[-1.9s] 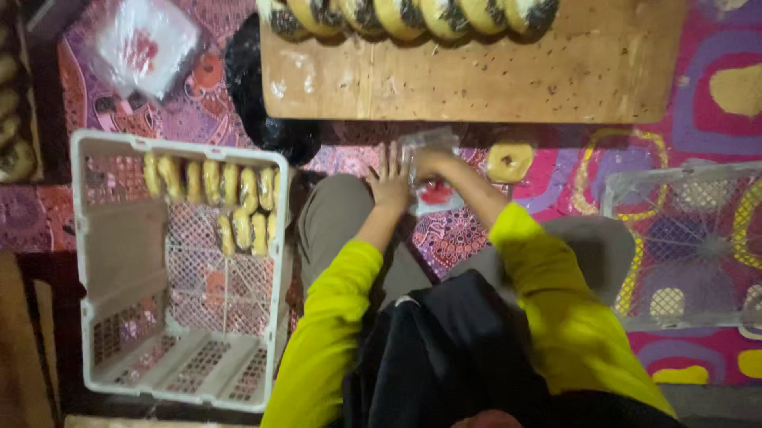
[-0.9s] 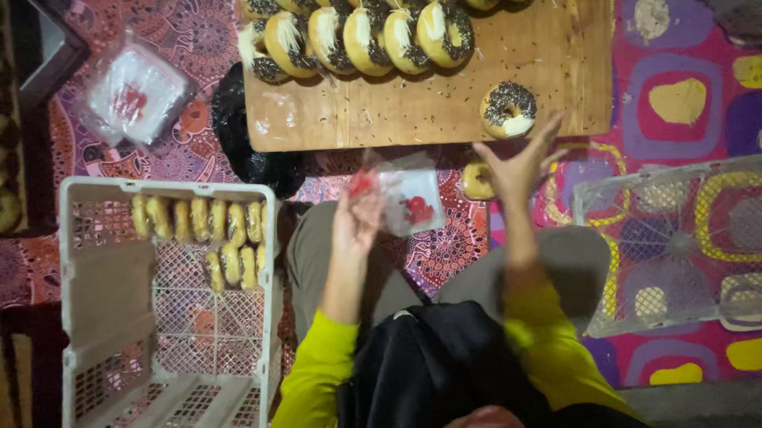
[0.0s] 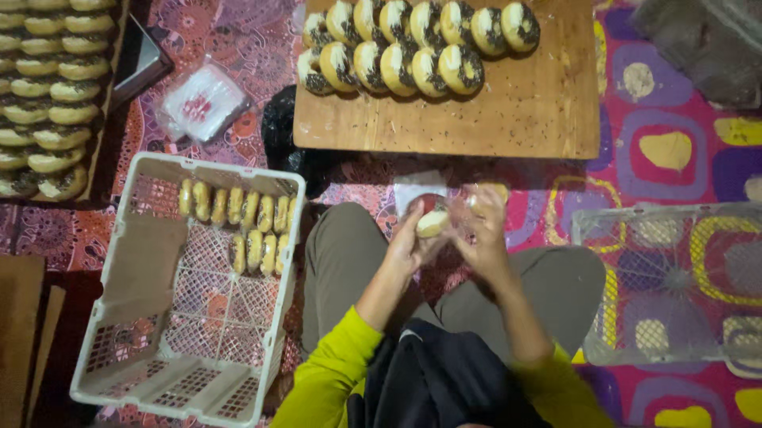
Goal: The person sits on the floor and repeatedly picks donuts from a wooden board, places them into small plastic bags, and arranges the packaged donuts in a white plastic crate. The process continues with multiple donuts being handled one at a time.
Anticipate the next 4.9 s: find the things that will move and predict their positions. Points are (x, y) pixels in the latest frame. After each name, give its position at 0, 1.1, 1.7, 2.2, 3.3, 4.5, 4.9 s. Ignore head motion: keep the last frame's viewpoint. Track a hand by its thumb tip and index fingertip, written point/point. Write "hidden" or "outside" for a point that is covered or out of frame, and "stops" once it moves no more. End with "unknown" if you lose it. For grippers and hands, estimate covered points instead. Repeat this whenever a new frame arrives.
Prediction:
donut with cheese and chocolate sprinkles: (431, 221) (451, 302) (408, 282) (402, 288) (347, 250) (441, 234) (448, 235)
clear plastic bag with red logo: (433, 219) (451, 295) (406, 279) (401, 285) (349, 253) (441, 234) (446, 236)
left hand: (420, 209)/(430, 209) (442, 274)/(454, 266) (388, 250)/(396, 242) (386, 260)/(389, 250) (322, 274)/(320, 271) (371, 260)/(354, 234) (432, 254)/(428, 235)
right hand: (451, 233)/(467, 202) (484, 259)/(482, 236) (411, 257)/(405, 250) (396, 263)/(391, 260) (371, 247)/(369, 244) (453, 231)/(448, 225) (460, 230)/(458, 225)

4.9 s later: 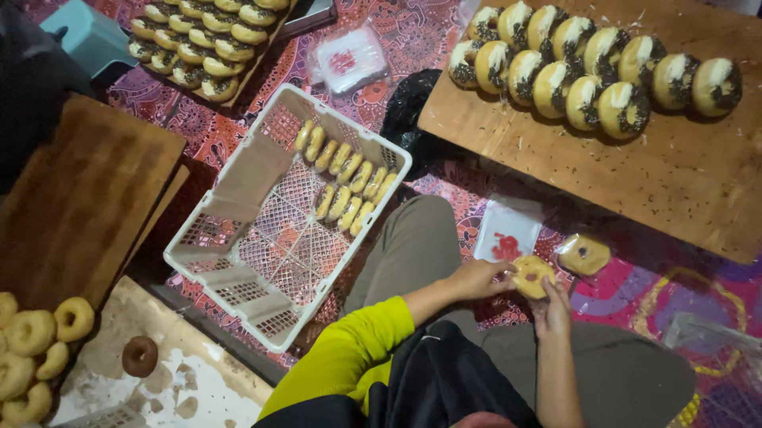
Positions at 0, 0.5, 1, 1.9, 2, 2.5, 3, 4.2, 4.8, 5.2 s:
donut with cheese and chocolate sprinkles: (532, 277) (529, 278) (524, 277) (519, 289) (521, 281) (582, 264) (589, 264) stops
donut with cheese and chocolate sprinkles: (623, 111) (623, 111) (623, 111) (623, 111) (623, 111) (623, 111) (623, 111) (623, 111) (541, 245) (500, 237)
clear plastic bag with red logo: (530, 277) (525, 276) (521, 277) (516, 289) (519, 281) (582, 264) (589, 264) stops
clear plastic bag with red logo: hidden hidden hidden hidden hidden hidden (501, 252) (447, 220) (517, 227) (497, 230)
left hand: (509, 288)/(512, 267) (499, 272)/(500, 257) (502, 276)/(503, 261) (498, 295)/(497, 270) (499, 298)/(498, 271) (497, 271)/(491, 251) (486, 257)/(495, 216) (438, 204)/(454, 205) (507, 219)/(519, 219) (492, 223)/(503, 224)
right hand: (547, 278)/(546, 271) (546, 277)/(545, 269) (540, 277)/(536, 268) (528, 287)/(529, 271) (527, 290)/(527, 276) (567, 271)/(574, 265) (496, 238)/(499, 232) (595, 219)/(691, 215) (522, 261)/(621, 241) (502, 263)/(576, 221)

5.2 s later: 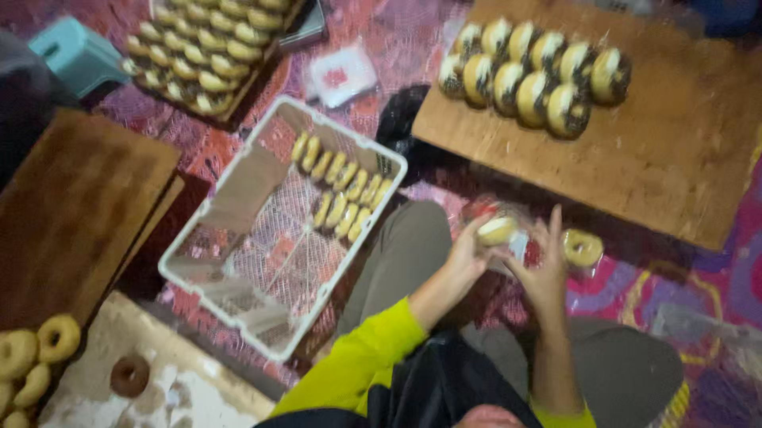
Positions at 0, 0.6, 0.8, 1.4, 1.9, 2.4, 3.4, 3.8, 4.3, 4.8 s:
wrapped donut: hidden hidden hidden hidden hidden (585, 268) (306, 193) (292, 183) stops
donut with cheese and chocolate sprinkles: (582, 247) (582, 247) (582, 247) (582, 247) (582, 247) (586, 261) (316, 196) (303, 187) stops
donut with cheese and chocolate sprinkles: (495, 227) (500, 319) (476, 319) (444, 250) (449, 251) (598, 250) (326, 201) (314, 191) stops
clear plastic bag with red logo: (582, 250) (582, 250) (582, 250) (582, 250) (582, 250) (586, 261) (316, 196) (303, 187) stops
clear plastic bag with red logo: (493, 222) (500, 313) (478, 315) (442, 256) (445, 256) (597, 250) (325, 202) (314, 191) stops
clear plastic bag with red logo: hidden hidden hidden hidden hidden hidden hidden (500, 250) (445, 202) (415, 215)
left hand: (487, 215)/(498, 216) (501, 285)/(505, 287) (482, 317)/(495, 316) (423, 239)/(425, 236) (432, 256)/(430, 254) (577, 256)/(584, 274) (376, 199)/(359, 180) (480, 266)/(491, 222) (432, 189)/(447, 191) (402, 200)/(415, 202)
right hand: (499, 251)/(567, 207) (518, 296)/(515, 276) (542, 309)/(557, 269) (463, 239)/(454, 235) (469, 266)/(469, 261) (587, 258)/(600, 257) (534, 300)/(538, 291) (488, 245)/(493, 238) (500, 203)/(502, 193) (569, 195)/(630, 169)

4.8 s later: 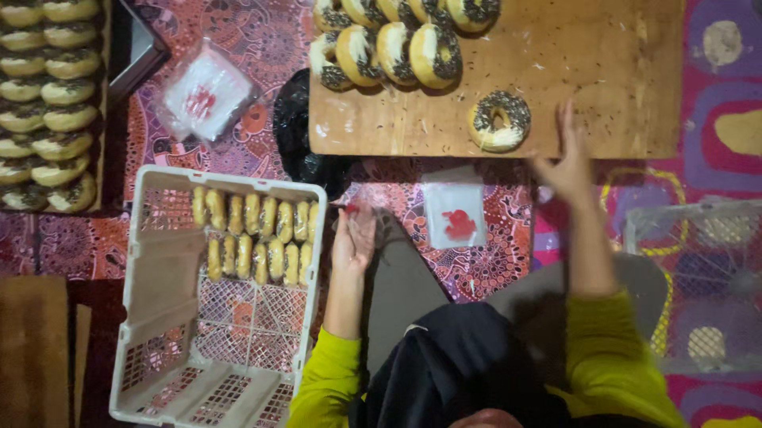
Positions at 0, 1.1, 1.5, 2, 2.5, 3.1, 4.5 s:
donut with cheese and chocolate sprinkles: (500, 121) (427, 204) (419, 201) (449, 289) (459, 327) (373, 257) (514, 205)
clear plastic bag with red logo: (361, 216) (410, 198) (413, 203) (445, 285) (459, 326) (374, 263) (514, 205)
left hand: (339, 207)/(354, 202) (407, 181)/(421, 173) (409, 187)/(424, 180) (428, 240)/(442, 231) (463, 318)/(473, 313) (357, 272)/(355, 268) (410, 181)/(417, 177)
right hand: (515, 150)/(571, 95) (416, 223)/(484, 165) (423, 228)/(471, 169) (467, 243)/(452, 223) (486, 282)/(460, 244) (411, 239)/(410, 239) (438, 235)/(433, 207)

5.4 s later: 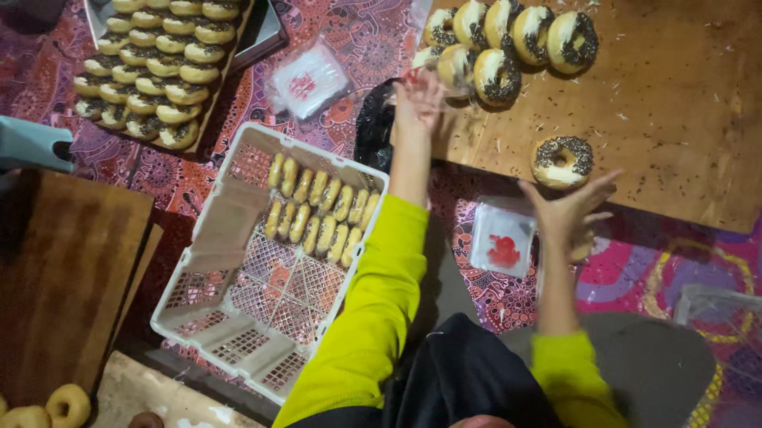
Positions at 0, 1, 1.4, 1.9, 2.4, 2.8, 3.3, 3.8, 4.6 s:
donut with cheese and chocolate sprinkles: (562, 163) (532, 245) (500, 245) (533, 324) (542, 383) (487, 327) (420, 278) (578, 257) (586, 255)
clear plastic bag with red logo: (429, 86) (522, 236) (500, 242) (532, 316) (544, 379) (488, 321) (419, 282) (579, 256) (585, 255)
left hand: (392, 81)/(417, 71) (513, 227)/(514, 221) (505, 231)/(516, 231) (528, 281)/(541, 287) (552, 358)/(575, 362) (477, 292)/(482, 292) (403, 300)/(398, 300) (510, 278)/(498, 241) (466, 216)/(479, 224)
right hand: (531, 188)/(624, 181) (518, 282)/(624, 244) (536, 280)/(585, 247) (551, 320)/(544, 294) (569, 345)/(566, 307) (515, 296)/(505, 287) (448, 290)/(449, 287) (583, 259)/(604, 250) (480, 268)/(482, 248)

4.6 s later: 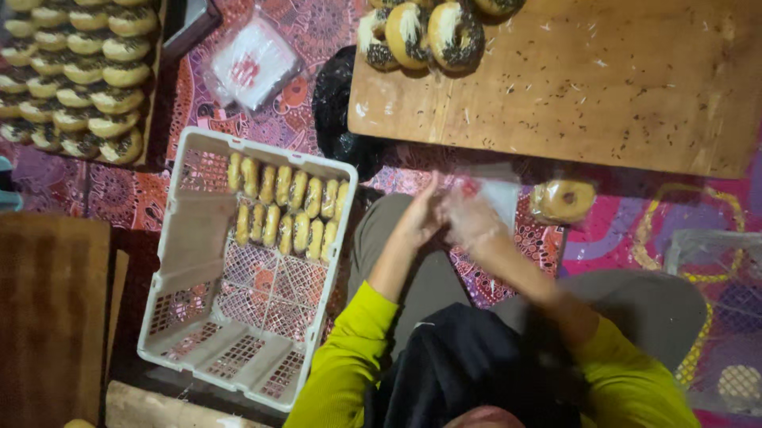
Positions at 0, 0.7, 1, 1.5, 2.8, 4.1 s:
donut with cheese and chocolate sprinkles: (454, 36) (512, 88) (553, 93) (501, 199) (503, 294) (416, 274)
clear plastic bag with red logo: (462, 200) (365, 209) (411, 182) (455, 184) (506, 306) (417, 284)
left hand: (434, 179)/(451, 181) (341, 192)/(361, 183) (377, 167)/(397, 155) (412, 161)/(439, 149) (488, 256)/(500, 250) (396, 291)/(391, 286)
right hand: (456, 234)/(456, 212) (515, 130)/(553, 47) (536, 137)/(639, 60) (493, 228)/(578, 153) (518, 283)/(505, 264) (442, 274)/(447, 274)

